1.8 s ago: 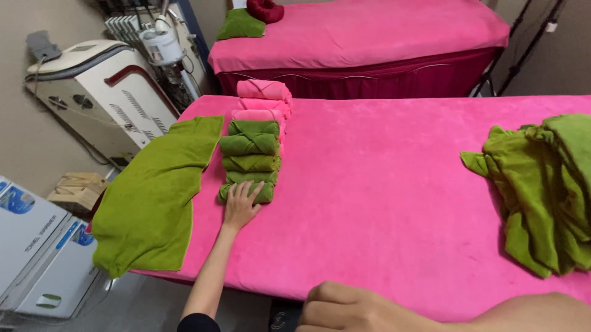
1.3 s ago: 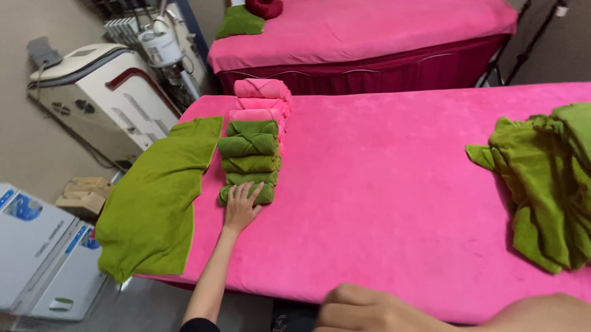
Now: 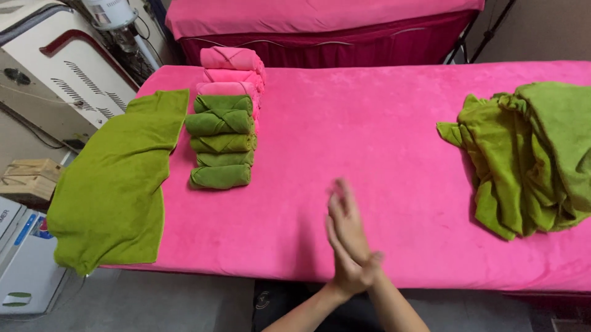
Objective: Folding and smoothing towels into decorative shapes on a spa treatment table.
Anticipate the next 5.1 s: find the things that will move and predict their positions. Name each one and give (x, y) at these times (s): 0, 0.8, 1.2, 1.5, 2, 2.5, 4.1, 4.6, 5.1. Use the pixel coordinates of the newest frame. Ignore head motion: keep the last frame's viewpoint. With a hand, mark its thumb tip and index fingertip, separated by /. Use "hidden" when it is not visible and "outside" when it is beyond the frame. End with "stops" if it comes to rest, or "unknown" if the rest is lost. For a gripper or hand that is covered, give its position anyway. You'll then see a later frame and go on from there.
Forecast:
green towel: (563, 129) (563, 129) (563, 129) (563, 129) (563, 129) (563, 129) (513, 104) (516, 99) (519, 90)
left hand: (380, 254)/(330, 219) (384, 296)/(379, 297) (382, 267)/(389, 233) (339, 213)/(359, 199) (347, 223)/(340, 196) (300, 186)/(295, 174) (297, 195)/(292, 179) stops
right hand: (333, 198)/(340, 180) (369, 265)/(351, 253) (355, 208)/(323, 190) (324, 236)/(320, 214) (361, 201)/(325, 201) (406, 207)/(416, 195) (557, 142)/(552, 148) unknown

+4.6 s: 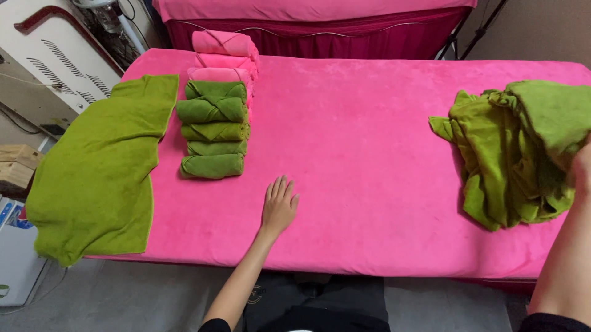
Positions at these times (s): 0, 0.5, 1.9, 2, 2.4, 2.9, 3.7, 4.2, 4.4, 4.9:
green towel: (549, 115) (573, 112) (330, 198) (331, 197) (322, 171) (318, 166) (326, 168) (325, 158) (322, 155) (324, 148)
left hand: (299, 194)/(293, 180) (301, 195)/(297, 182) (346, 101)/(352, 92) (354, 101)/(362, 92) (320, 83)/(319, 80) (310, 82)/(309, 85) (295, 145)/(290, 130) (298, 131)/(291, 133) (311, 140)/(309, 143) (311, 133)/(309, 134)

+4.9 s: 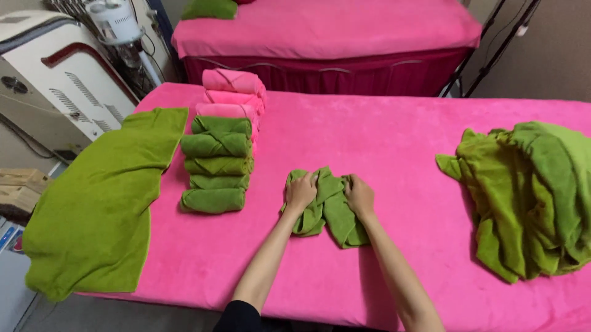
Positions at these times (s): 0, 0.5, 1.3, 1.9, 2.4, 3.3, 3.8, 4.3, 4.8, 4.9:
green towel: (330, 205) (326, 208) (337, 192) (338, 196) (338, 221) (328, 178) (330, 210) (332, 245) stops
left hand: (317, 176)/(315, 176) (295, 204)/(291, 192) (285, 106)/(282, 104) (247, 244)/(250, 228) (270, 232)/(279, 218) (252, 249)/(263, 248) (263, 308)/(265, 305) outside (254, 269)/(258, 274) (267, 240)/(267, 239)
right hand: (345, 181)/(347, 180) (365, 205)/(363, 202) (427, 134)/(432, 139) (467, 261)/(456, 257) (420, 234)/(415, 239) (416, 261)/(406, 256) (411, 321)/(400, 313) outside (444, 308)/(438, 302) (422, 263)/(420, 261)

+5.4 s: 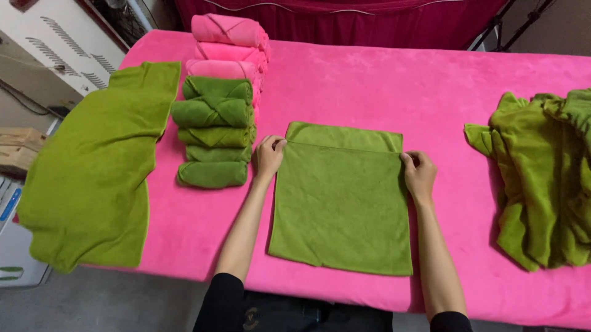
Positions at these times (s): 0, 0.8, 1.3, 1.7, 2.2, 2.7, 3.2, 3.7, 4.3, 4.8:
green towel: (342, 201) (343, 194) (343, 197) (342, 197) (348, 177) (368, 242) (384, 269) (394, 245) (365, 202) (348, 189)
left hand: (285, 142)/(284, 142) (307, 139)/(305, 134) (307, 138)/(309, 135) (301, 130)/(300, 127) (259, 126)/(264, 124) (199, 196)/(205, 199) (229, 216)/(232, 224) (247, 204)/(245, 200) (293, 128)/(294, 121) (294, 119)/(297, 118)
right hand: (403, 153)/(405, 153) (388, 141)/(391, 136) (391, 145)/(391, 139) (400, 140)/(402, 134) (500, 160)/(518, 147) outside outside outside (497, 155)/(505, 149) (412, 132)/(414, 129)

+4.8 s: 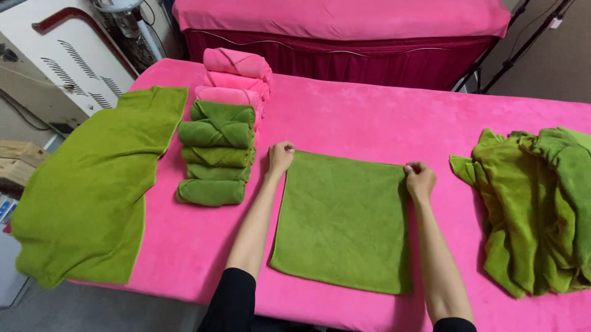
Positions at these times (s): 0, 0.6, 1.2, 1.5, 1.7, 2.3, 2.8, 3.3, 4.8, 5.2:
left hand: (293, 149)/(296, 147) (351, 186)/(347, 170) (350, 181)/(348, 165) (349, 179)/(346, 164) (349, 179)/(346, 164) (348, 179)/(346, 164) (347, 183)/(344, 169) (345, 191)/(342, 176) (339, 227)/(337, 209) (337, 189)/(334, 173)
right hand: (406, 165)/(407, 163) (354, 186)/(356, 173) (352, 180)/(354, 168) (350, 178)/(353, 166) (350, 178)/(353, 166) (350, 178)/(353, 166) (349, 181)/(353, 169) (347, 189)/(353, 176) (342, 223)/(350, 210) (340, 187)/(343, 174)

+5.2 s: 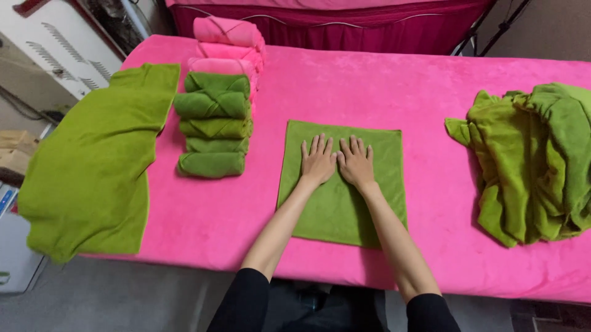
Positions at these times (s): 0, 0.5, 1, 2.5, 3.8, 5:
left hand: (336, 153)/(332, 138) (318, 137)/(317, 124) (340, 140)/(341, 127) (320, 192)/(314, 175) (412, 278)/(420, 252) (427, 283)/(448, 260)
right hand: (338, 151)/(341, 139) (361, 141)/(358, 130) (345, 144)/(343, 130) (381, 206)/(392, 192) (347, 248)/(348, 210) (298, 270)/(283, 229)

